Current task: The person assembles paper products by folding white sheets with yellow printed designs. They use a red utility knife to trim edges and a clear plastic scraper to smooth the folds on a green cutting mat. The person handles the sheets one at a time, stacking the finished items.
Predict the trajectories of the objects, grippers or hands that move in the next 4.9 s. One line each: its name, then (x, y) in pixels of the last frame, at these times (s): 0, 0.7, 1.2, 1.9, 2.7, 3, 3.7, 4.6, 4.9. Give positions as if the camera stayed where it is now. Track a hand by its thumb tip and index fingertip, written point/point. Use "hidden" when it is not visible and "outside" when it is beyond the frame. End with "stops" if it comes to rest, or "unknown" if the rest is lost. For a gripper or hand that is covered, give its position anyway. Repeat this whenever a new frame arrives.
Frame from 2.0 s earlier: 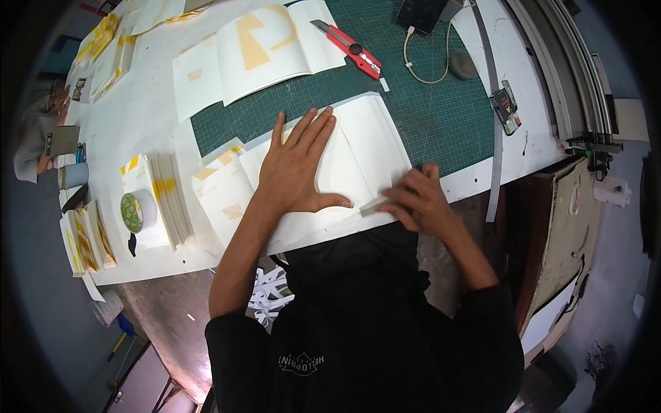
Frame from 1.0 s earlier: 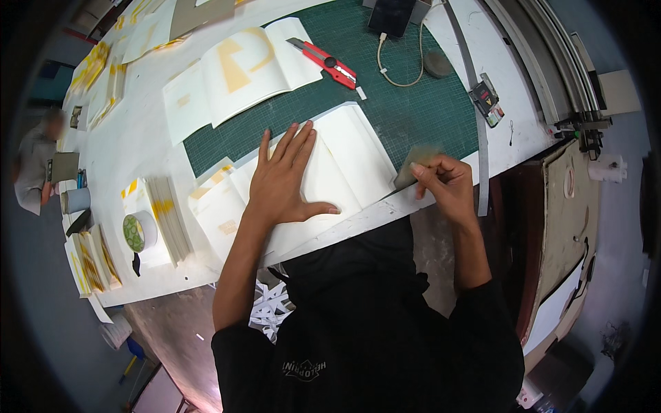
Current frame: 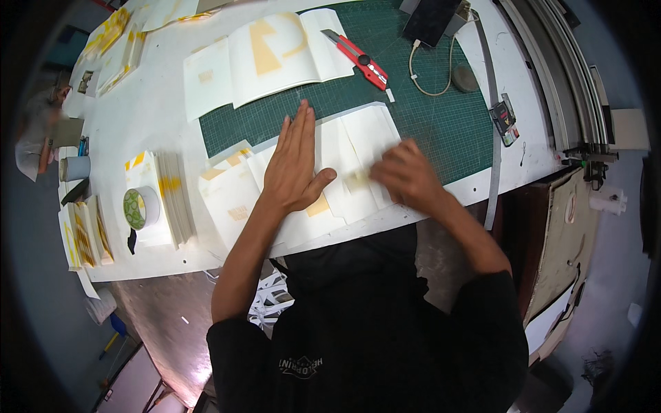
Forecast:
clear plastic scraper: (359, 181) (440, 166) stops
white sheet with yellow print: (325, 173) (320, 181) (315, 180) (316, 177) (286, 167) (262, 113) (261, 59) stops
left hand: (344, 174)/(307, 110) (314, 161)/(301, 105) (314, 163)/(296, 103) (355, 179)/(359, 142) (275, 154)/(247, 118) (221, 108)/(194, 107) (319, 63)/(315, 41) (324, 66)/(314, 39) (323, 158)/(313, 130)
right hand: (385, 181)/(373, 176) (364, 224)/(363, 193) (380, 207)/(388, 179) (388, 188)/(405, 172) (382, 178)/(394, 171) (369, 74)/(380, 70) (344, 59)/(364, 48) (363, 125)/(359, 105) (362, 128)/(359, 109)

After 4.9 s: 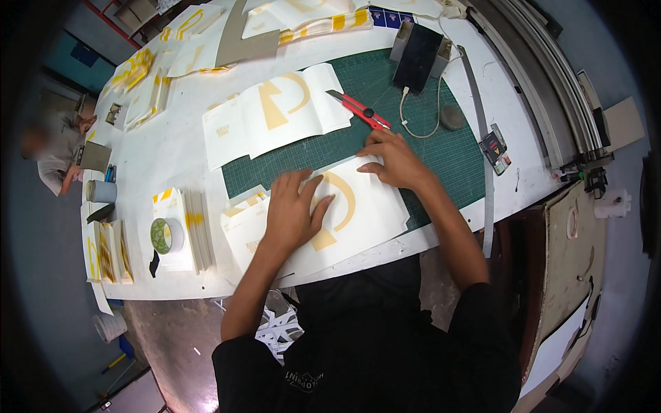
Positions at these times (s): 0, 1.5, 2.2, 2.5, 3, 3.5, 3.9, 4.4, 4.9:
white sheet with yellow print: (315, 219) (313, 220) (314, 219) (311, 220) (301, 227) (302, 227) (304, 224) stops
right hand: (363, 173)/(359, 156) (361, 173)/(363, 157) (376, 199)/(390, 189) (380, 211)/(383, 204) (334, 237)/(332, 225) (341, 196)/(338, 180) (340, 195)/(337, 176) (342, 194)/(341, 172) (344, 195)/(342, 173)

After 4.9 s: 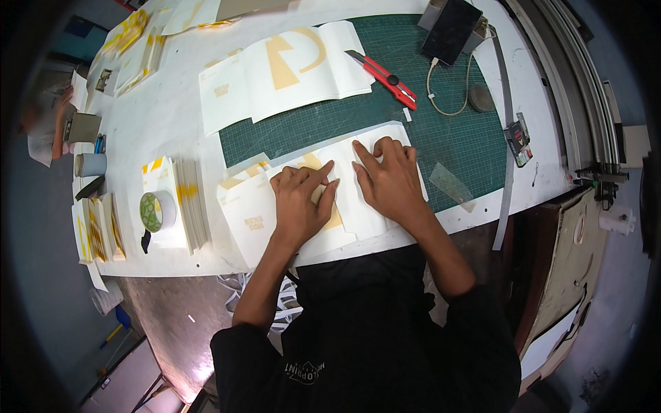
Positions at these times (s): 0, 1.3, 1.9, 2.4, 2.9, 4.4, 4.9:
left hand: (333, 187)/(333, 165) (343, 166)/(337, 155) (342, 167)/(337, 154) (344, 165)/(338, 155) (343, 164)/(336, 153) (341, 166)/(336, 156) (333, 148)/(329, 137)
right hand: (358, 169)/(357, 144) (358, 169)/(358, 147) (359, 152)/(358, 141) (388, 223)/(389, 198) (445, 184)/(463, 170) (433, 224)/(423, 216) (360, 239)/(354, 211)

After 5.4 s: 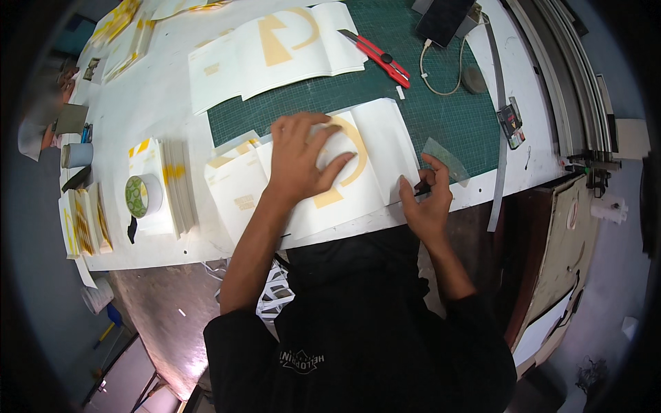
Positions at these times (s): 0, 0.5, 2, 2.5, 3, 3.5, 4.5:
red utility knife: (380, 58) (380, 58) (380, 58) (380, 45) (365, 47) (379, 61) (379, 61)
white sheet with yellow print: (315, 173) (319, 172) (271, 35) (271, 50) (272, 49) (277, 51) (277, 51)
left hand: (346, 154)/(336, 128) (355, 165)/(366, 139) (250, 51)/(221, 18) (342, 85)/(333, 55) (343, 84)/(334, 56) (336, 100)/(330, 73) (329, 141)/(324, 119)
right hand: (402, 183)/(422, 157) (402, 183)/(423, 159) (347, 34)/(356, 31) (359, 42)/(373, 34) (372, 61)/(374, 46) (372, 128)/(369, 106) (397, 134)/(401, 120)

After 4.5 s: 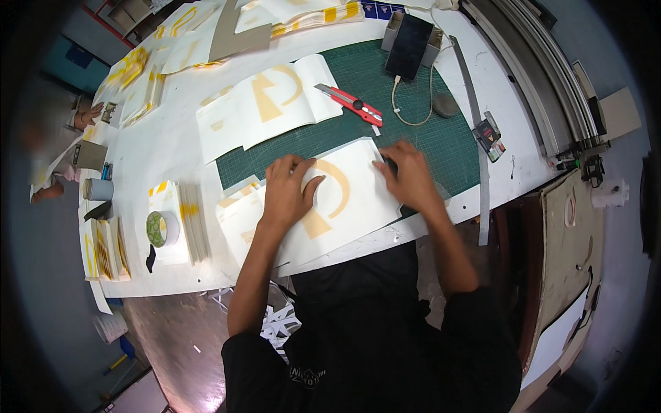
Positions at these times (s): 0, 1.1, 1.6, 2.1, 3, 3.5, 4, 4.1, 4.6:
right hand: (378, 167)/(381, 154) (362, 193)/(381, 173) (363, 193)/(381, 173) (372, 186)/(387, 179) (375, 196)/(394, 193) (375, 193)/(394, 193) (386, 193)/(392, 194) stops

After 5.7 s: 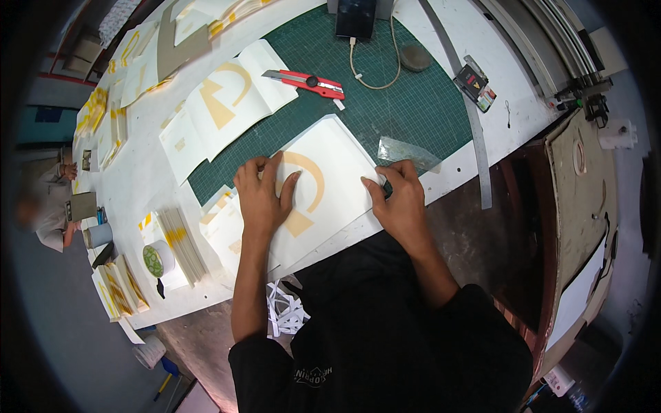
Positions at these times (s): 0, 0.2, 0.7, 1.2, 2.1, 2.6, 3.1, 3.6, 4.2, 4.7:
right hand: (368, 183)/(378, 170) (366, 183)/(378, 171) (372, 175)/(380, 178) (369, 177)/(376, 181) (367, 184)/(374, 187) (362, 162)/(375, 168) (355, 163)/(371, 164) (353, 167)/(364, 161) (360, 169)/(364, 163) (363, 167)/(373, 164)

